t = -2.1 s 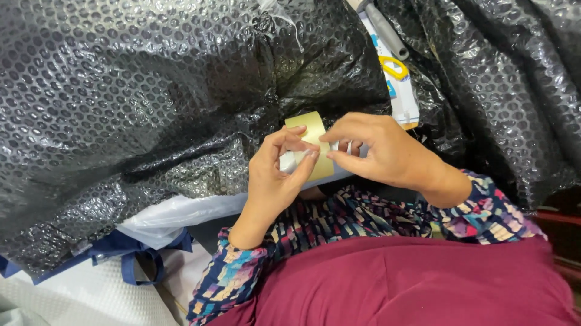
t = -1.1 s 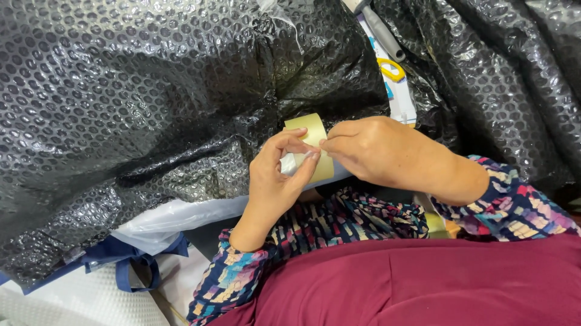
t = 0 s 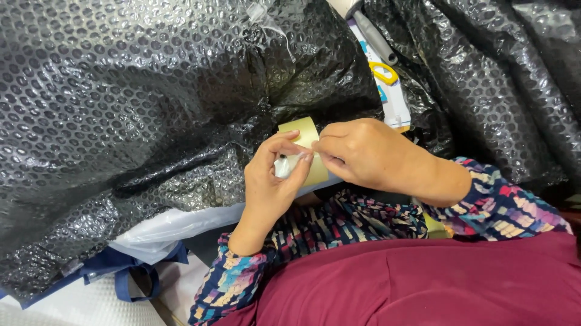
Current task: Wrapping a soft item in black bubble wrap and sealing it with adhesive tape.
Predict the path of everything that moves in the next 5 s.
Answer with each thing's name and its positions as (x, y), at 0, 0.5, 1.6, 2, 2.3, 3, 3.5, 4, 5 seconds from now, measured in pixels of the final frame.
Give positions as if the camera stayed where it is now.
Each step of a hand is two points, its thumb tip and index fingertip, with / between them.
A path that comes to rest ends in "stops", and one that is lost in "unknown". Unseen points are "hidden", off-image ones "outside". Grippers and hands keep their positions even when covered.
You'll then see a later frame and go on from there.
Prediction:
roll of clear yellowish packing tape: (302, 150) (302, 151) (304, 150) (302, 149) (301, 150) (293, 150) (291, 131) (290, 136) (294, 136)
yellow-handled scissors: (379, 72) (379, 72) (379, 72) (379, 72) (379, 72) (379, 72) (379, 72) (375, 56) (328, 132)
left hand: (309, 154)/(296, 150) (311, 155)/(297, 151) (313, 153)/(300, 151) (309, 151)/(294, 143) (307, 152)/(294, 142) (291, 154)/(281, 138) (291, 131)/(284, 122) (285, 135)/(281, 118) (289, 130)/(287, 116)
right hand: (322, 153)/(327, 158) (327, 154)/(333, 157) (323, 143)/(327, 145) (319, 151)/(324, 152) (309, 138)/(316, 136) (369, 78)/(367, 70) (392, 46)/(382, 46) (375, 70)/(380, 75) (352, 142)/(336, 109)

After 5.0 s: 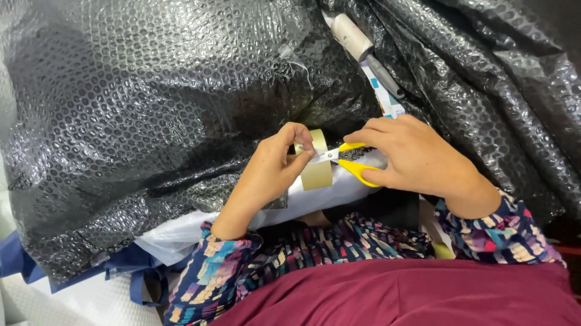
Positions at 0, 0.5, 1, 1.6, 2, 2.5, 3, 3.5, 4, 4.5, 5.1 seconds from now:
roll of clear yellowish packing tape: (313, 160) (316, 161) (322, 159) (324, 164) (333, 159) (427, 78) (375, 50) stops
yellow-handled scissors: (341, 158) (371, 148) (389, 90) (401, 96) (401, 96) (401, 96) (401, 96) hidden hidden hidden hidden
small piece of clear tape: hidden (301, 139) (314, 136) (321, 131) (388, 34) outside outside outside outside outside outside
left hand: (308, 155)/(308, 144) (301, 146)/(304, 137) (308, 139)/(313, 134) (323, 139)/(318, 126) (336, 151)/(335, 124) (430, 43)/outside outside outside outside outside outside
right hand: (364, 171)/(351, 142) (397, 165)/(380, 141) (394, 94)/(392, 83) (334, 141)/(323, 131) (394, 37)/(387, 38) outside outside outside outside outside outside

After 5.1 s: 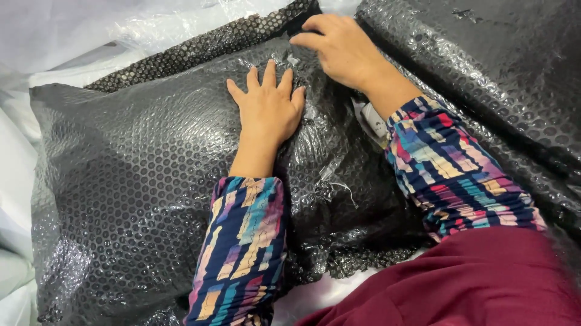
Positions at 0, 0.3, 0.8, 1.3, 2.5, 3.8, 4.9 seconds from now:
black bubble wrap around a soft item: (209, 170) (209, 170) (209, 170) (209, 170) (238, 244) (238, 253) (244, 252)
left hand: (301, 89)/(287, 70) (302, 81)/(279, 58) (258, 298)/(242, 272) (283, 324)/(255, 286) outside/(219, 317) outside outside
right hand: (320, 48)/(296, 40) (321, 66)/(311, 60) (325, 178)/(312, 167) outside/(279, 295) (293, 303)/(286, 298) (291, 294)/(285, 288) outside

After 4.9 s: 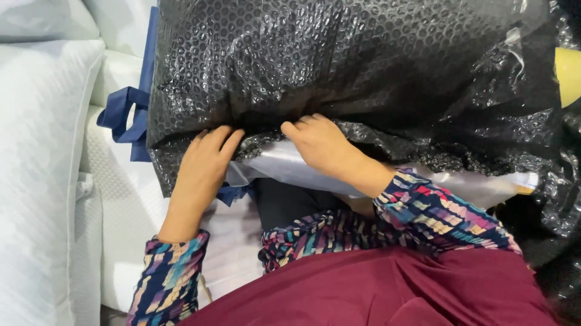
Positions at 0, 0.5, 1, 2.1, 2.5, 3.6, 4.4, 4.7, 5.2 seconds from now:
roll of clear yellowish packing tape: (568, 77) (568, 77) (568, 77) (568, 77) (568, 77) outside outside outside (568, 47)
black bubble wrap around a soft item: (345, 59) (339, 53) (340, 50) (353, 69) (355, 65) (368, 43) stops
left hand: (225, 148)/(242, 128) (155, 142)/(157, 136) (139, 99)/(140, 97) (367, 182)/(369, 139) (363, 179)/(368, 142) (428, 172)/(433, 129) outside outside (522, 91)/(574, 21)
right hand: (293, 132)/(289, 132) (294, 124)/(295, 119) (351, 142)/(347, 136) (411, 154)/(413, 127) (405, 165)/(408, 146) outside unknown

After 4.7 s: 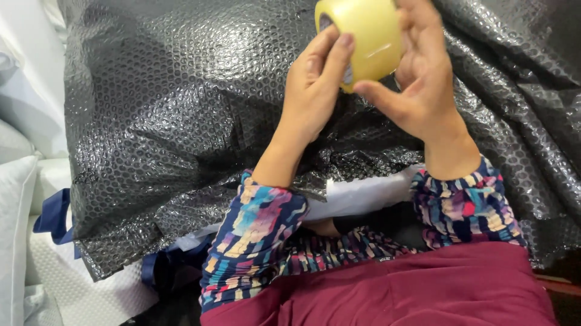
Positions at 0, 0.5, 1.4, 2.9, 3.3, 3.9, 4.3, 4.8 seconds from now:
roll of clear yellowish packing tape: (360, 41) (351, 99) (364, 109) (385, 117) (387, 117) (388, 117) (433, 71) (408, 80)
left hand: (347, 44)/(361, 31) (337, 127)/(345, 87) (357, 140)/(358, 107) (377, 143)/(372, 114) (377, 145)/(373, 116) (373, 135)/(371, 111) (319, 152)/(315, 127) (286, 184)/(281, 162)
right hand: (356, 91)/outside (374, 127)/(366, 80) (387, 128)/(384, 86) (410, 130)/(403, 91) (402, 134)/(405, 91) (392, 137)/(402, 94) (437, 91)/(457, 53) (412, 96)/(412, 78)

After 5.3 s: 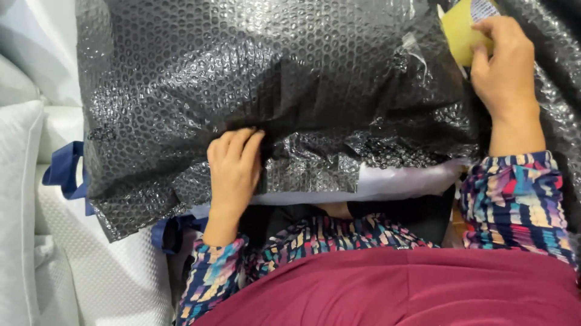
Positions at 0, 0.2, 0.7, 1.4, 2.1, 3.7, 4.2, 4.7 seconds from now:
roll of clear yellowish packing tape: (470, 30) (471, 37) (442, 52) (442, 52) (442, 52) hidden hidden hidden
black bubble wrap around a soft item: (268, 81) (271, 79) (266, 86) (264, 79) (238, 94) stops
roll of clear yellowish packing tape: hidden hidden hidden hidden hidden outside (65, 150) (3, 191)
left hand: (256, 151)/(260, 129) (259, 152)/(263, 136) (269, 198)/(259, 159) (215, 163)/(224, 148) (193, 134)/(177, 116) outside (76, 208)/(39, 197) (71, 210)/(24, 201)
right hand: (480, 49)/(479, 30) (477, 69)/(462, 52) (306, 190)/(302, 141) (315, 150)/(301, 141) (216, 134)/(198, 108) outside (57, 189)/(52, 171) (44, 202)/outside

